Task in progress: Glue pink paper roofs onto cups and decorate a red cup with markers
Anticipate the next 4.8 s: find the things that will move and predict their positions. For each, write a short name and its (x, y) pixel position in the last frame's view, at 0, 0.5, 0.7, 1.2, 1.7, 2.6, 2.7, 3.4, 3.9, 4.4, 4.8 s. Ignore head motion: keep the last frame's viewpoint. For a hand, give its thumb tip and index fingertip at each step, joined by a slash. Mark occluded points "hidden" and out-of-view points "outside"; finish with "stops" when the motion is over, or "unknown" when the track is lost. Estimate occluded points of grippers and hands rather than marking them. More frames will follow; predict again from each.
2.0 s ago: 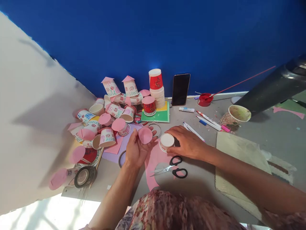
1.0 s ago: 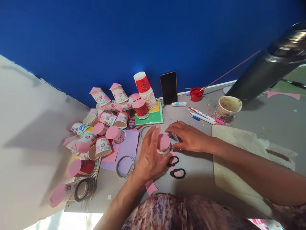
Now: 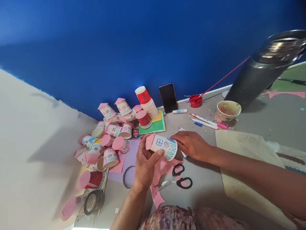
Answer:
white paper cup with drawn window and flowers: (164, 146) (163, 147) (161, 147) (161, 147) (162, 148) (162, 148) (162, 148) (161, 153) (161, 153) (162, 152) (166, 154)
pink paper cone roof: (150, 142) (150, 140) (150, 140) (150, 139) (151, 139) (151, 139) (151, 139) (150, 145) (150, 145) (150, 146) (156, 150)
left hand: (163, 149)/(153, 135) (160, 150)/(150, 133) (157, 149)/(150, 134) (155, 147)/(152, 135) (155, 147)/(155, 136) (155, 147)/(153, 136) (156, 148)/(153, 136) (156, 159)/(148, 139) (156, 158)/(147, 139) (157, 157)/(149, 140) (159, 159)/(153, 145)
right hand: (172, 142)/(169, 144) (174, 144)/(175, 151) (175, 144)/(178, 153) (174, 144)/(179, 153) (175, 144)/(183, 154) (175, 144)/(181, 153) (175, 144)/(181, 152) (175, 146)/(179, 153) (175, 146)/(179, 153) (174, 148)/(176, 151) (176, 148)/(174, 151)

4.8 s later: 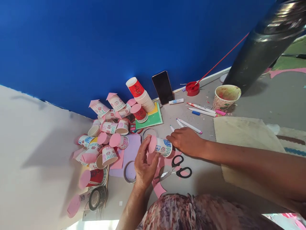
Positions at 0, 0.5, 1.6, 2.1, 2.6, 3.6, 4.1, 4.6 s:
white paper cup with drawn window and flowers: (163, 147) (173, 149) hidden hidden hidden hidden hidden hidden
pink paper cone roof: (153, 144) (166, 147) (167, 147) stops
left hand: (157, 153)/(149, 139) (166, 157)/(166, 143) (162, 152)/(162, 140) (162, 152)/(162, 141) (163, 152)/(162, 141) (161, 145)/(163, 140) (154, 142)/(160, 140) (161, 141)/(165, 141)
right hand: (173, 140)/(172, 143) (175, 136)/(173, 137) (172, 149)/(167, 142) unknown

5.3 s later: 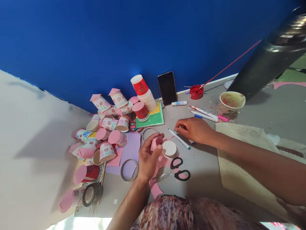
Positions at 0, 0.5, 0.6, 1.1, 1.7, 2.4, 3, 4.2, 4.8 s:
white paper cup with drawn window and flowers: (169, 149) (169, 149) (169, 149) (168, 147) (155, 151) (132, 146) (152, 149) (156, 152) (159, 154)
pink paper cone roof: (157, 144) (146, 140) (148, 142) (150, 145) stops
white and blue glue tube: (179, 103) (179, 103) (179, 103) (179, 103) (179, 103) (179, 103) (178, 107) (175, 132) (172, 137)
left hand: (161, 143)/(159, 135) (145, 136)/(151, 136) (149, 138)/(152, 137) (163, 152)/(153, 136) (154, 154)/(154, 137) (121, 146)/(133, 131) (150, 154)/(149, 137) (162, 161)/(156, 140) (167, 162)/(159, 140)
right hand: (176, 128)/(177, 131) (173, 140)/(171, 136) (172, 149)/(166, 138) (169, 135)/(167, 141) (179, 123)/(181, 128) (180, 122)/(181, 126) (180, 107)/(179, 107) (168, 133)/(171, 136) (165, 142)/(165, 143)

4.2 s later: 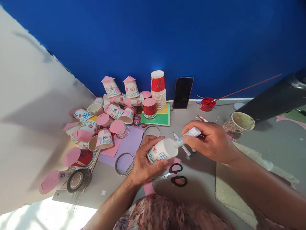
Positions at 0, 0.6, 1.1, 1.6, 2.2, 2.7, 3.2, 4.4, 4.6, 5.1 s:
white paper cup with drawn window and flowers: (163, 151) (165, 153) (164, 153) (165, 155) (171, 159) (165, 152) (165, 154) (164, 167) (164, 170) (168, 174)
white and blue glue tube: (188, 136) (186, 141) (194, 137) (189, 150) (193, 140) (196, 138) (192, 154) (204, 162) (204, 158) (200, 152)
left hand: (170, 162)/(165, 139) (175, 163)/(168, 140) (170, 167)/(168, 141) (174, 167)/(170, 142) (176, 172)/(175, 147) (172, 167)/(164, 140) (173, 164)/(168, 141) (155, 166)/(173, 163) (153, 163)/(175, 165) (157, 160)/(180, 162)
right hand: (184, 136)/(186, 139) (181, 144)/(180, 144) (189, 138)/(188, 139) (185, 151)/(183, 151) (188, 140)/(189, 143) (188, 138)/(189, 142) (186, 152)/(185, 152) (193, 155)/(194, 159) (193, 154)/(195, 158) (190, 153)/(189, 151)

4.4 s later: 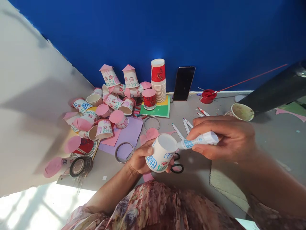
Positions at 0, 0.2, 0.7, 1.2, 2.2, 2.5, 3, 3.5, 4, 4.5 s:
white paper cup with drawn window and flowers: (161, 153) (162, 156) (165, 159) (166, 161) (168, 152) (166, 150) (172, 156) (168, 148) (169, 146) (153, 133)
white and blue glue tube: (198, 141) (198, 137) (194, 134) (191, 142) (190, 131) (198, 141) (197, 139) (198, 129) (195, 132) (193, 117)
left hand: (152, 151)/(170, 149) (150, 148)/(172, 152) (154, 146)/(177, 150) (157, 146)/(178, 153) (161, 151)/(169, 143) (159, 147)/(169, 141) (170, 154)/(173, 149) (161, 149)/(167, 140) (168, 147)/(167, 139) (142, 134)/(154, 124)
right hand: (189, 139)/(190, 142) (189, 139)/(191, 141) (187, 139)/(186, 136) (185, 148)/(183, 144) (183, 135)/(183, 134) (189, 141)/(191, 143) (188, 142)/(187, 142) (190, 129)/(193, 134) (188, 133)/(187, 135) (188, 120)/(186, 118)

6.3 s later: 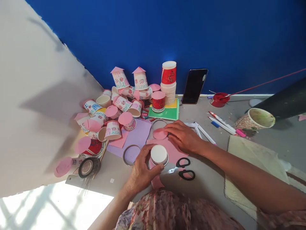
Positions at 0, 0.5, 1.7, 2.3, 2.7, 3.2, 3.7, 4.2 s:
pink paper cone roof: (160, 134) (161, 136) (162, 147) stops
left hand: (161, 163)/(158, 147) (152, 145)/(149, 134) (157, 146)/(153, 144) (158, 147)/(154, 145) (157, 146)/(153, 145) (157, 141)/(153, 141) (156, 140)/(155, 138) (159, 149)/(157, 137)
right hand: (168, 134)/(163, 133) (176, 142)/(166, 136) (165, 159)/(160, 134) (164, 154)/(159, 135) (169, 151)/(161, 139) (165, 153)/(159, 140) stops

